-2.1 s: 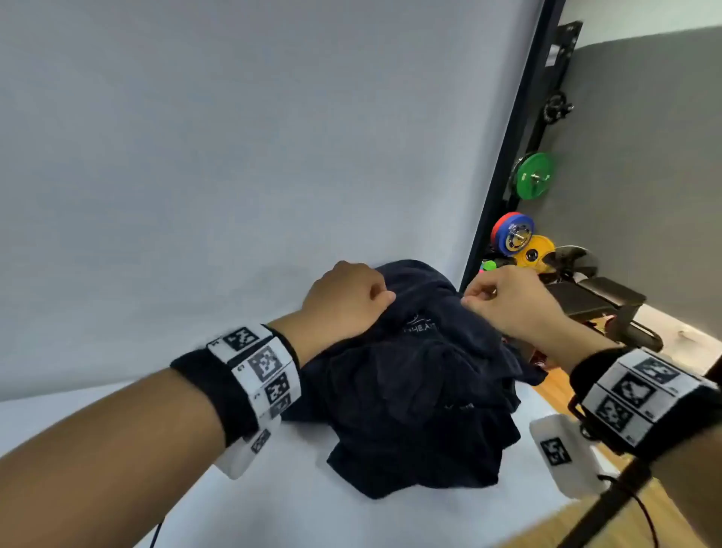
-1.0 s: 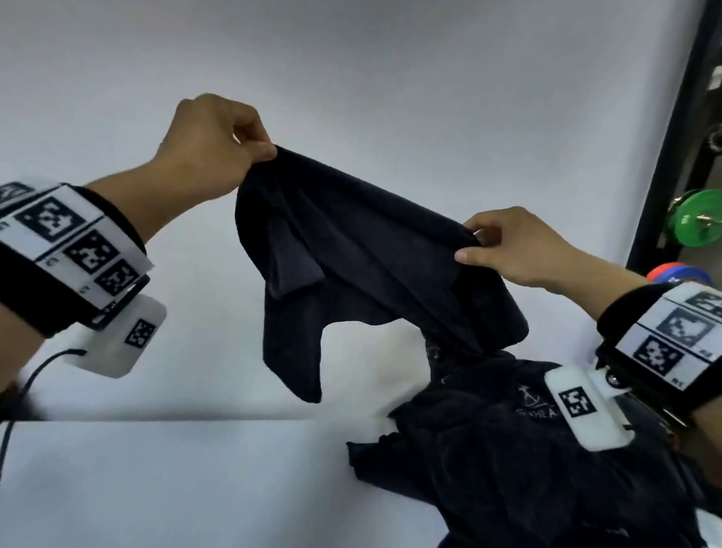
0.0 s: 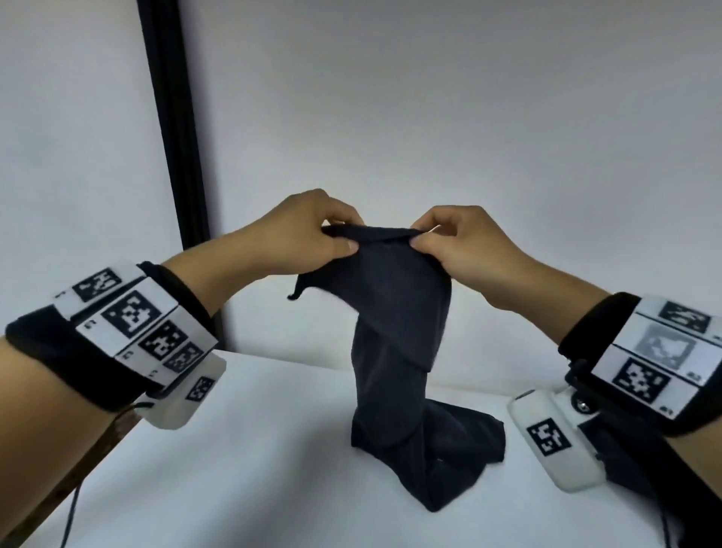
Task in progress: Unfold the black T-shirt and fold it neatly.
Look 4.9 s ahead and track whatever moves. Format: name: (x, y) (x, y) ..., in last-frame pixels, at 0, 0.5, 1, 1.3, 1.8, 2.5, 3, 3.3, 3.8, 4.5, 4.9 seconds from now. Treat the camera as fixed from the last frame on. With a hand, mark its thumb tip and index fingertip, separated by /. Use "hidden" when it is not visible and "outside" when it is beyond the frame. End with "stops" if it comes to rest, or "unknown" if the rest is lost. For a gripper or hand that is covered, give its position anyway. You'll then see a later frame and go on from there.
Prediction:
black cloth with white logo: (397, 356) (391, 346) (346, 338) (405, 346) (374, 336) (428, 432) (427, 438) (431, 434) (389, 366) (413, 297) (410, 323)
left hand: (358, 249)/(370, 242) (357, 140)/(349, 145) (296, 185)/(301, 161) (395, 217)/(395, 223) (334, 182)/(326, 183) (367, 286)/(364, 290) (391, 301)/(400, 293) (417, 292)/(422, 281) (369, 156)/(375, 140) (252, 174)/(257, 172) (273, 185)/(280, 182)
right hand: (414, 239)/(409, 245) (440, 250)/(435, 259) (435, 240)/(418, 240) (405, 236)/(402, 230) (524, 333)/(528, 340) (479, 337)/(468, 337) (406, 299)/(414, 304) (433, 296)/(424, 293) (467, 313)/(487, 317) (592, 197)/(585, 194) (559, 214)/(560, 211)

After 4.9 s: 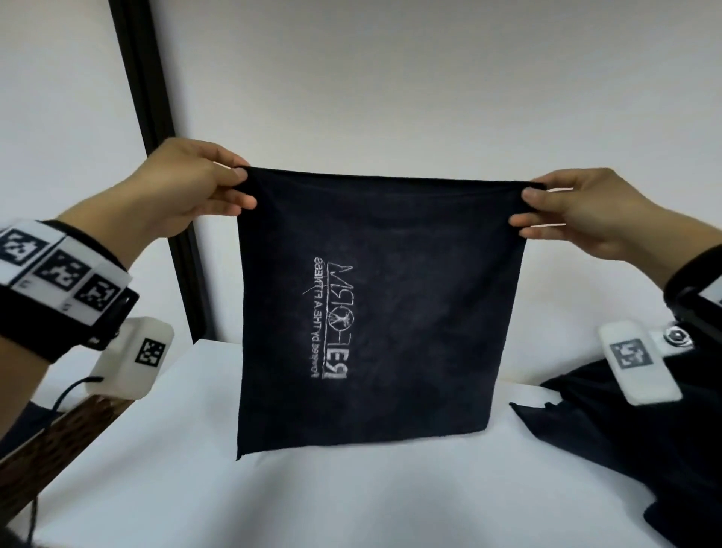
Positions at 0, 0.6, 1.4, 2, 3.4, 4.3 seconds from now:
black cloth with white logo: (378, 305) (406, 336) (402, 506) (408, 480) (380, 476) (376, 440)
left hand: (240, 175)/(247, 172) (234, 339)/(228, 324) (273, 415)/(281, 411) (257, 481)/(294, 462) outside (321, 377)/(312, 387)
right hand: (522, 196)/(523, 192) (581, 318)/(565, 307) (528, 450)/(523, 441) outside outside (409, 394)/(414, 404)

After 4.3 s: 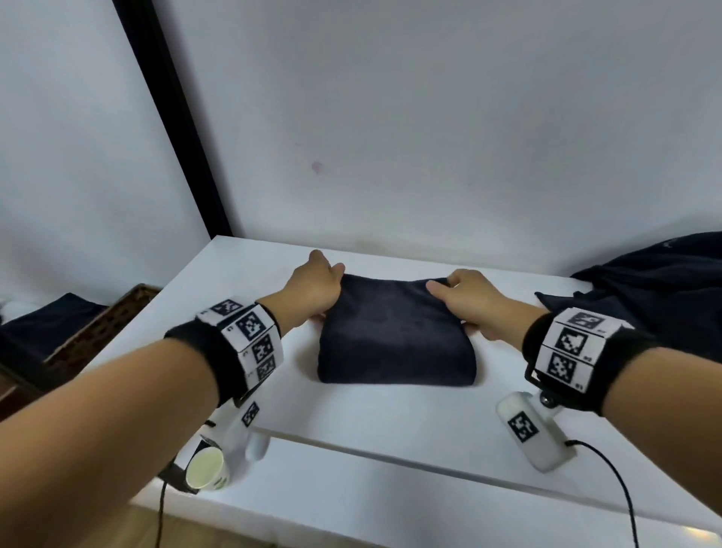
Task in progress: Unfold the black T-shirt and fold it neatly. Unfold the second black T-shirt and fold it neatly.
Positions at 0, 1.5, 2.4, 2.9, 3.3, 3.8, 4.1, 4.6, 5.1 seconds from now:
black cloth with white logo: (395, 331) (281, 274) (290, 262) stops
black cloth with white logo: hidden hidden outside outside outside outside (714, 207) (645, 165) (481, 215)
left hand: (338, 265)/(329, 275) (240, 270)/(261, 244) (585, 253)/(573, 260) outside outside outside (705, 184)/outside outside outside
right hand: (429, 280)/(434, 291) (254, 274)/(284, 247) outside outside outside outside outside outside (614, 17)/(602, 17)

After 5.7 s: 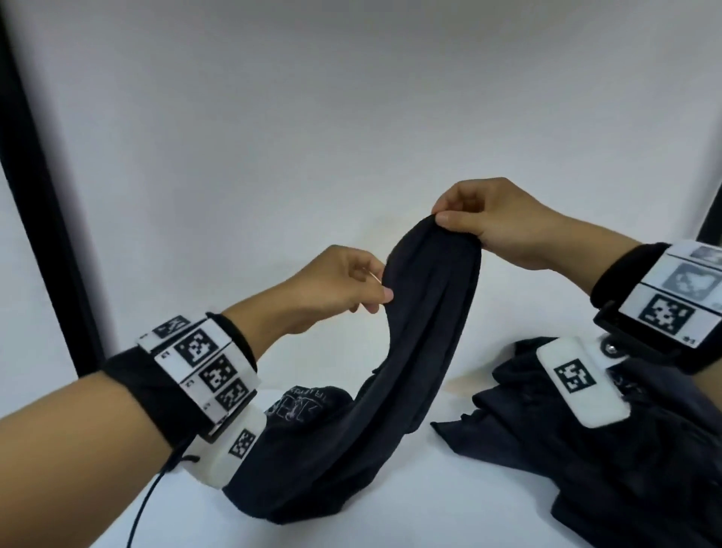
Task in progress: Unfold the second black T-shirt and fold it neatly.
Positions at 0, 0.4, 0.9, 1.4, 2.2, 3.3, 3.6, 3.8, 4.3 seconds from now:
black cloth with white logo: (389, 390) (378, 398) (452, 371) (441, 398) (401, 424) (352, 444) (326, 396) (319, 402) (320, 450)
left hand: (388, 293)/(385, 285) (431, 287)/(431, 283) (357, 308)/(332, 308) (343, 297)/(359, 299) (354, 290)/(352, 287) (350, 249)/(360, 243) (333, 198)/(342, 187) (310, 195)/(320, 184) (330, 230)/(345, 230)
right hand: (437, 220)/(435, 222) (468, 244)/(467, 247) (557, 259)/(557, 255) (486, 272)/(483, 278) (453, 319)/(428, 304) (378, 263)/(366, 254) (408, 260)/(397, 262) (387, 263)/(386, 266) (342, 268)/(342, 277)

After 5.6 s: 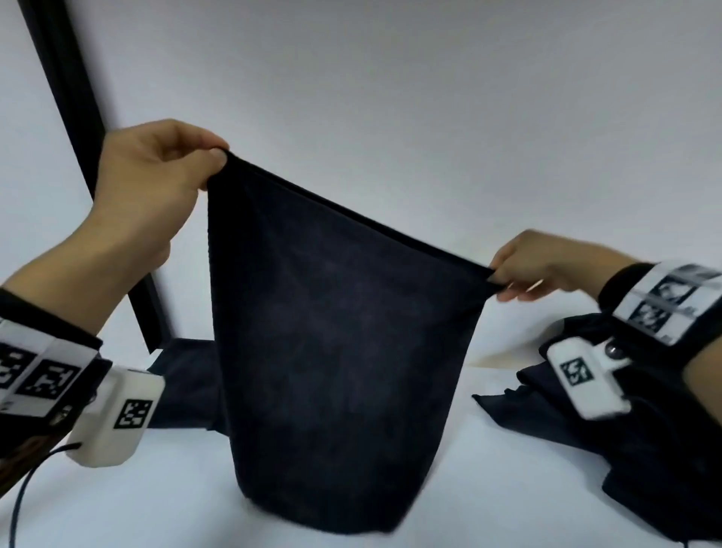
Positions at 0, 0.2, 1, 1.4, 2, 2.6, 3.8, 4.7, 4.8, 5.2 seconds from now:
black cloth with white logo: (338, 350) (362, 287) (388, 314) (375, 283) (378, 514) (380, 479) (376, 505) (370, 513) (364, 529) (371, 456)
left hand: (221, 151)/(230, 141) (208, 174)/(214, 165) (251, 190)/(257, 187) (238, 223)/(240, 227) (229, 438)/(226, 449) (301, 480)/(306, 442) (378, 450)/(383, 407) outside outside (338, 402)/(347, 401)
right hand: (494, 283)/(489, 285) (531, 217)/(522, 215) (546, 201)/(540, 196) (555, 237)/(552, 229) (556, 454)/(543, 448) (488, 531)/(464, 487) outside outside outside (410, 410)/(399, 405)

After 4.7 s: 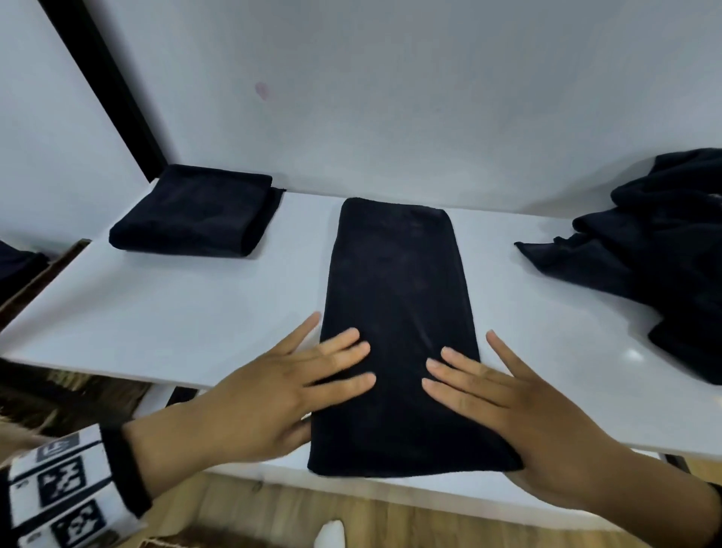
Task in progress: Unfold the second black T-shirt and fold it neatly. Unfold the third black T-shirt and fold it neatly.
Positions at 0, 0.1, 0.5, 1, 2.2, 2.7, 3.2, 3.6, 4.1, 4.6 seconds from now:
black cloth with white logo: (400, 339) (398, 351) (410, 281) (405, 285) (162, 174) (174, 198) (175, 203) (200, 201) (232, 169) hidden
left hand: (326, 409)/(371, 374) (337, 432)/(372, 400) (365, 230)/(375, 232) (361, 269)/(337, 254) (137, 159)/(159, 127) (199, 183)/(205, 166) (201, 189)/(210, 173) (200, 195)/(204, 174) (530, 208)/(519, 216) outside
right hand: (477, 445)/(421, 386) (476, 430)/(449, 412) (449, 247)/(435, 242) (440, 260)/(456, 276) (220, 175)/(240, 166) (189, 194)/(213, 166) (200, 208)/(223, 177) (218, 250)/(235, 209) (609, 265)/(611, 277) outside

